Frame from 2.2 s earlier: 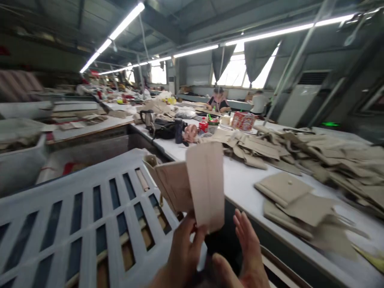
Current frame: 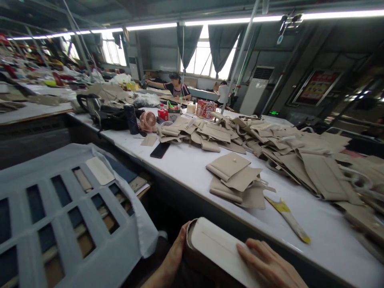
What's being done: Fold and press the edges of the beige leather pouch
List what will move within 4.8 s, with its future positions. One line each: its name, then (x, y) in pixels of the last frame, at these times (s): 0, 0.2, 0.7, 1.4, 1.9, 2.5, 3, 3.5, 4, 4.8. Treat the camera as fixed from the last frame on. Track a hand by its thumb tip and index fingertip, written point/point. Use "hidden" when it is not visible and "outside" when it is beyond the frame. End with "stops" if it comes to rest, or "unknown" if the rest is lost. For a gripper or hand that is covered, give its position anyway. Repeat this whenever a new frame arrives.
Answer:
beige leather pouch: (207, 274) (205, 273) (205, 270) (196, 263) (194, 265) (194, 264) (192, 260) (193, 259) (193, 261) (228, 255)
cream base panel with brown insert: (225, 253) (222, 254) (222, 250) (212, 249) (211, 249) (212, 251) (210, 247) (212, 245) (214, 248) (223, 249)
left hand: (182, 227)/(194, 222) (182, 225)/(195, 222) (185, 225)/(197, 220) (182, 226)/(195, 222) (200, 232)/(201, 223) (199, 217)/(202, 220) (187, 221)/(197, 225) (184, 226)/(194, 226) (186, 225)/(197, 223) (192, 223)/(189, 239)
right hand: (248, 286)/(236, 247) outside/(235, 259) (234, 262)/(229, 248) (211, 262)/(199, 239) (207, 262)/(198, 239) (207, 260)/(200, 238) (207, 246)/(201, 237) (202, 245)/(202, 236) (197, 246)/(199, 233) (197, 243)/(198, 230)

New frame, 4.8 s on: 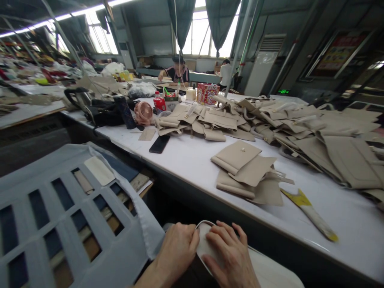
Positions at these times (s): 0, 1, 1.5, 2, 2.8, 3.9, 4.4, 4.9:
beige leather pouch: (243, 270) (245, 264) (245, 260) (247, 261) (251, 283) (256, 255) (248, 251) (240, 252)
cream base panel with brown insert: (237, 261) (232, 259) (232, 256) (234, 257) (254, 275) (253, 269) (247, 265) (238, 265)
left hand: (199, 229)/(196, 247) (194, 230)/(205, 226) unknown
right hand: (205, 253)/(206, 238) (206, 257)/(205, 242) (204, 253)/(200, 242) (201, 251)/(200, 242) (220, 251)/(215, 228) unknown

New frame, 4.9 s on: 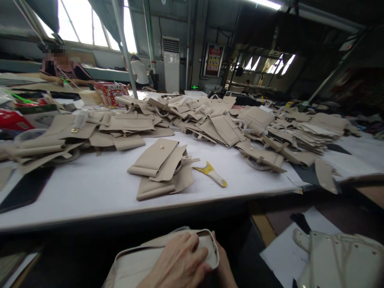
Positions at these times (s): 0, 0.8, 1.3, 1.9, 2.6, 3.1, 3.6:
beige leather pouch: (162, 252) (157, 251) (167, 265) (190, 258) hidden hidden (172, 249)
cream base panel with brown insert: (161, 267) (158, 264) (175, 266) (196, 259) hidden hidden (177, 258)
left hand: (205, 265)/(203, 266) (199, 254)/(203, 257) (206, 238)/(214, 244) (206, 238)/(211, 250) (202, 238)/(209, 248) (198, 236)/(211, 240) (168, 245)/(178, 225)
right hand: (216, 235)/(202, 244) (214, 250)/(212, 265) (213, 249)/(210, 262) (214, 241)/(220, 267) (210, 246)/(220, 266) (204, 246)/(212, 257) unknown

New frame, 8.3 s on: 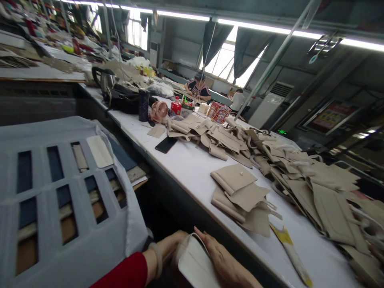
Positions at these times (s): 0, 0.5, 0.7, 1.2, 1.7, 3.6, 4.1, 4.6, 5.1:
beige leather pouch: (201, 268) (202, 263) (204, 265) (220, 280) (232, 279) (217, 280) outside outside outside
cream base panel with brown insert: (198, 270) (199, 265) (201, 266) (218, 282) outside (213, 286) outside outside outside
right hand: (206, 237)/(197, 230) (204, 234)/(192, 228) (204, 232)/(190, 231) (220, 252)/(207, 238) outside/(249, 275) outside outside outside outside

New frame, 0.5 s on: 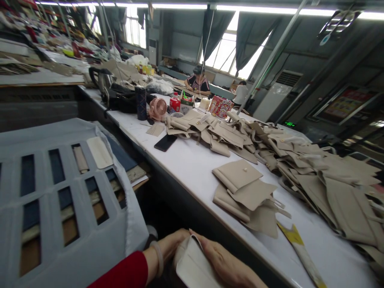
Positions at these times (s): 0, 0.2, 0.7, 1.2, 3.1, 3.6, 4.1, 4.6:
beige leather pouch: (201, 268) (203, 270) (221, 287) (234, 286) (219, 284) outside outside outside
cream base panel with brown insert: (198, 270) (200, 271) outside outside outside outside outside outside
right hand: (203, 237)/(191, 229) (203, 235)/(189, 232) (221, 256)/(207, 240) outside/(253, 281) outside outside outside outside

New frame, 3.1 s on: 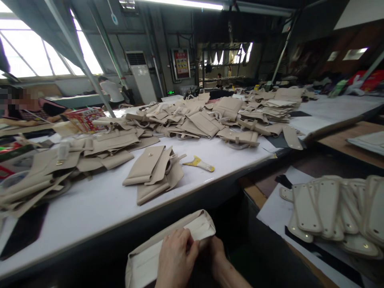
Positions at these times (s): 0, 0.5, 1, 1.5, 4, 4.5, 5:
beige leather pouch: (170, 244) (168, 242) (167, 243) (167, 242) (172, 235) (185, 229) (184, 230)
cream base panel with brown insert: (170, 251) (168, 253) (168, 249) (167, 248) (174, 240) (187, 233) (187, 235)
yellow and silver scraper tool: (200, 164) (200, 164) (200, 164) (200, 164) (222, 215) (223, 221) (224, 227)
left hand: (194, 241)/(192, 251) (191, 241)/(192, 249) (176, 253)/(178, 262) (153, 271)/(154, 279) (190, 189)/(200, 195) (216, 197)/(219, 229) (205, 234)/(219, 229)
right hand: (206, 226)/(200, 237) (208, 259)/(201, 244) (192, 272)/(187, 254) outside/(162, 273) (215, 209)/(212, 222) unknown

